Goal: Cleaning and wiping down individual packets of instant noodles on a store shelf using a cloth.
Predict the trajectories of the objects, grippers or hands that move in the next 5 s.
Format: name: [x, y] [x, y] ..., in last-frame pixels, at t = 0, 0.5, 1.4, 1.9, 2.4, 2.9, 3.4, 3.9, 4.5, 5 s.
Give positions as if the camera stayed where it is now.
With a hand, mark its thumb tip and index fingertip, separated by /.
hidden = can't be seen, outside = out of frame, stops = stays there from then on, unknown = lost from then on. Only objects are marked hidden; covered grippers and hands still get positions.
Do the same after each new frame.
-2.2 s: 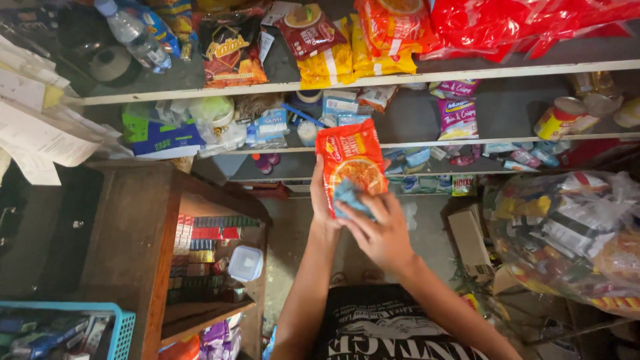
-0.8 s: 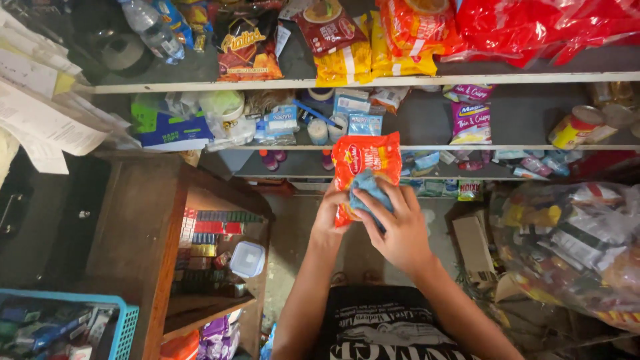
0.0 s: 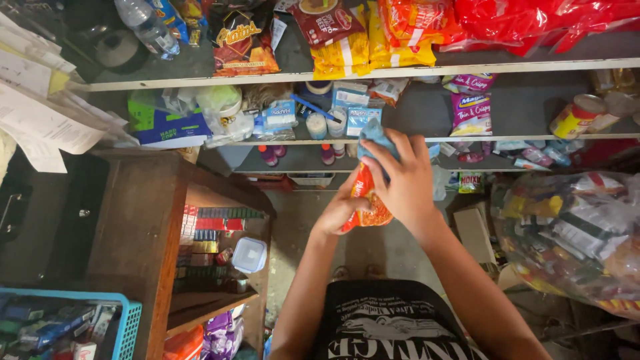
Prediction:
red-orange instant noodle packet: [366, 195] [363, 190] [364, 162] [355, 152] [361, 150] [348, 147] [372, 159] [372, 162] [370, 173] [365, 175]
blue cleaning cloth: [376, 140] [390, 148] [368, 175] [383, 208] [395, 221] [400, 213] [372, 169] [376, 157] [373, 163] [386, 144]
left hand: [369, 209]/[371, 158] [357, 210]/[361, 156] [348, 152]/[367, 152] [335, 147]/[355, 139] [343, 148]/[348, 134] [331, 149]/[335, 139] [351, 157]/[356, 139] [339, 146]/[375, 141] [344, 155]/[374, 149] [347, 156]/[375, 150]
right hand: [369, 161]/[365, 143] [378, 165]/[377, 146] [360, 192]/[361, 173] [377, 209]/[375, 191] [395, 185]/[401, 176] [397, 186]/[400, 179] [359, 185]/[375, 160] [360, 174]/[363, 152] [366, 181]/[371, 171] [373, 160]/[383, 154]

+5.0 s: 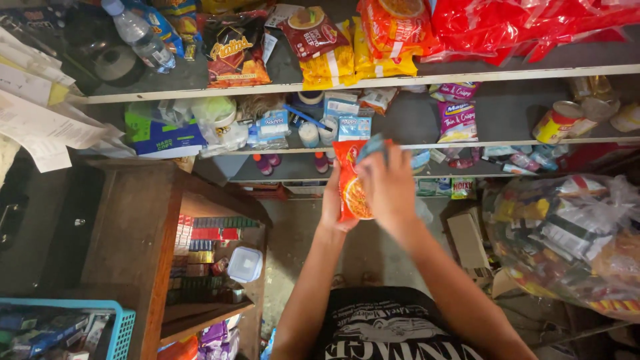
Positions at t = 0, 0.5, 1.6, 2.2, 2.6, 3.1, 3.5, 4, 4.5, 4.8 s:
red-orange instant noodle packet: [354, 181] [362, 181] [367, 174] [360, 187] [359, 174] [367, 177] [371, 175] [385, 168] [369, 180] [363, 177]
blue cleaning cloth: [372, 150] [390, 142] [404, 145] [384, 136] [391, 165] [372, 190] [404, 215] [377, 208] [394, 164] [387, 185]
left hand: [336, 162]/[363, 156] [341, 162]/[367, 157] [336, 155]/[369, 148] [357, 173]/[367, 157] [352, 169]/[364, 160] [357, 176]/[362, 160] [351, 175]/[353, 160] [357, 168]/[377, 161] [366, 175]/[375, 162] [357, 172]/[366, 162]
right hand: [361, 166]/[370, 159] [375, 159]/[385, 152] [390, 162]/[399, 156] [374, 156]/[379, 148] [373, 187]/[379, 176] [360, 210]/[365, 200] [416, 159]/[414, 159] [365, 193]/[370, 182] [384, 179]/[392, 172] [374, 206]/[376, 197]

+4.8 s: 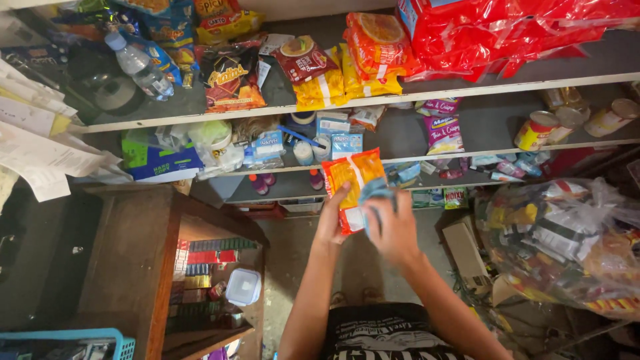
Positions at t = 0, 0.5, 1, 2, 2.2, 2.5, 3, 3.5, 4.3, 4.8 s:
red-orange instant noodle packet: [354, 189] [365, 192] [361, 188] [342, 199] [355, 196] [354, 202] [355, 177] [370, 187] [336, 124] outside
blue cleaning cloth: [376, 194] [370, 197] [360, 206] [373, 200] [365, 190] [377, 180] [374, 209] [393, 240] [380, 222] [314, 80]
left hand: [348, 185]/[356, 175] [352, 191]/[369, 186] [345, 182]/[367, 183] [315, 186]/[345, 176] [329, 185]/[363, 180] [330, 184]/[359, 175] [346, 179]/[366, 170] [361, 175]/[355, 165] [308, 181]/[272, 107] outside
right hand: [365, 214]/[366, 206] [355, 216]/[360, 207] [353, 219]/[357, 210] [358, 217]/[362, 207] [357, 203]/[361, 193] [360, 178]/[367, 171] [359, 199]/[365, 190] [404, 173]/[389, 176] [351, 200]/[365, 158] outside

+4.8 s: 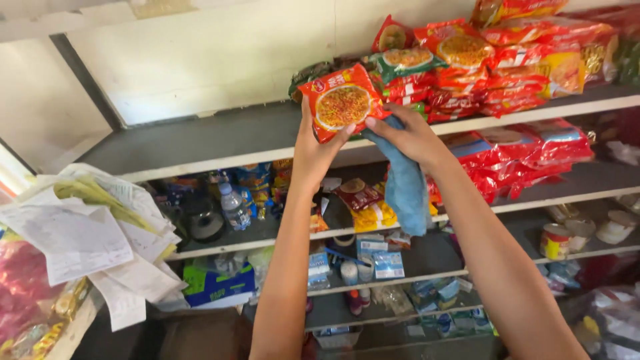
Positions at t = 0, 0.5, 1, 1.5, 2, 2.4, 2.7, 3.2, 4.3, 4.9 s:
red-orange instant noodle packet: [342, 102] [355, 103] [357, 94] [349, 94] [344, 91] [344, 91] [344, 91] [344, 91] [344, 91] hidden
blue cleaning cloth: [406, 178] [409, 174] [407, 193] [404, 195] [395, 201] [402, 250] [435, 262] [455, 240] [461, 245] [474, 260]
red-orange instant noodle packet: [417, 174] [417, 174] [417, 174] [417, 174] [417, 174] [417, 174] [417, 174] [417, 174] [413, 202] [414, 257]
left hand: [353, 125]/[313, 87] [359, 123]/[330, 91] [360, 111]/[338, 83] [358, 116]/[327, 83] [358, 162]/[351, 135] [374, 222]/[373, 205] [397, 225]/[398, 209] [426, 206]/[417, 196] [416, 219]/[413, 205] [388, 251]/[406, 241]
right hand: [370, 124]/[380, 110] [378, 111]/[388, 114] [370, 150]/[379, 120] [366, 152]/[369, 121] [367, 159]/[377, 142] [377, 211]/[382, 199] [404, 223]/[403, 202] [437, 229]/[440, 204] [454, 252]/[443, 228] [462, 251]/[479, 230]

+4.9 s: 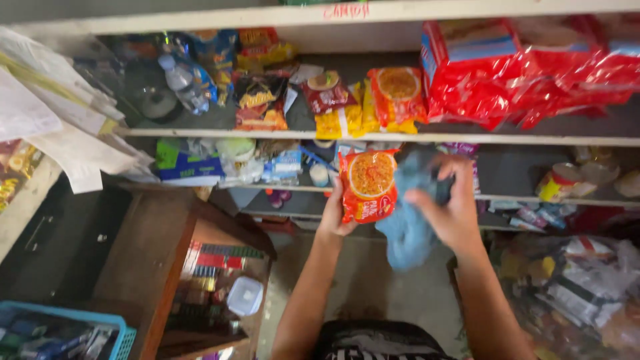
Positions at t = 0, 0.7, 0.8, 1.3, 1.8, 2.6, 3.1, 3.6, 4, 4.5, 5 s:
blue cleaning cloth: [412, 215] [374, 217] [370, 212] [361, 216] [373, 185] [380, 206] [373, 246] [392, 245] [356, 191] [369, 185] [379, 196]
red-orange instant noodle packet: [369, 185] [357, 204] [352, 201] [355, 188] [357, 197] [351, 185] [378, 191] [371, 206] [365, 197] [360, 202] [361, 186]
left hand: [336, 177]/[362, 167] [331, 184]/[356, 173] [334, 192]/[355, 183] [320, 173]/[355, 162] [344, 176]/[372, 173] [316, 169]/[344, 154] [361, 187]/[368, 165] [357, 199]/[362, 175] [330, 181]/[354, 160] [340, 178]/[371, 170] [332, 169]/[361, 156]
right hand: [402, 202]/[433, 181] [377, 198]/[373, 171] [372, 200]/[371, 171] [367, 236]/[360, 204] [369, 206]/[364, 174] [376, 214]/[374, 192] [367, 200]/[384, 168] [393, 191]/[398, 178] [359, 214]/[357, 184] [364, 198]/[367, 171] [377, 216]/[370, 189]

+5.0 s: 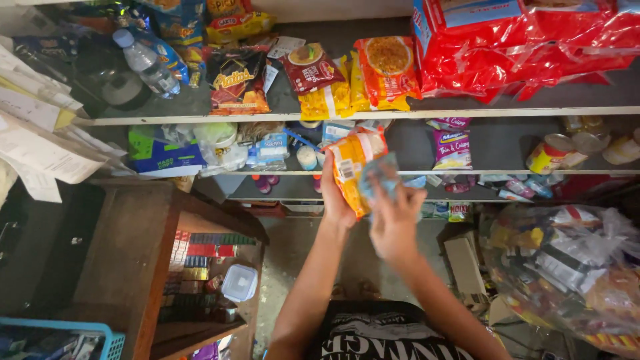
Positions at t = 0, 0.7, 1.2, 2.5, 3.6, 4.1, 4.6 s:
blue cleaning cloth: [379, 182] [386, 187] [382, 197] [348, 182] [386, 252] [400, 219] [365, 223]
red-orange instant noodle packet: [357, 168] [367, 178] [360, 172] [370, 161] [357, 191] [341, 189] [346, 198]
left hand: [326, 153]/[357, 137] [352, 152]/[378, 149] [340, 146]/[367, 137] [335, 150]/[368, 141] [345, 181]/[334, 151] [327, 181]/[339, 169] [327, 171]/[359, 168]
right hand: [377, 203]/[369, 175] [392, 180]/[383, 150] [390, 165]/[390, 138] [349, 206]/[337, 176] [376, 186]/[373, 168] [406, 166]/[407, 154] [355, 195]/[341, 174]

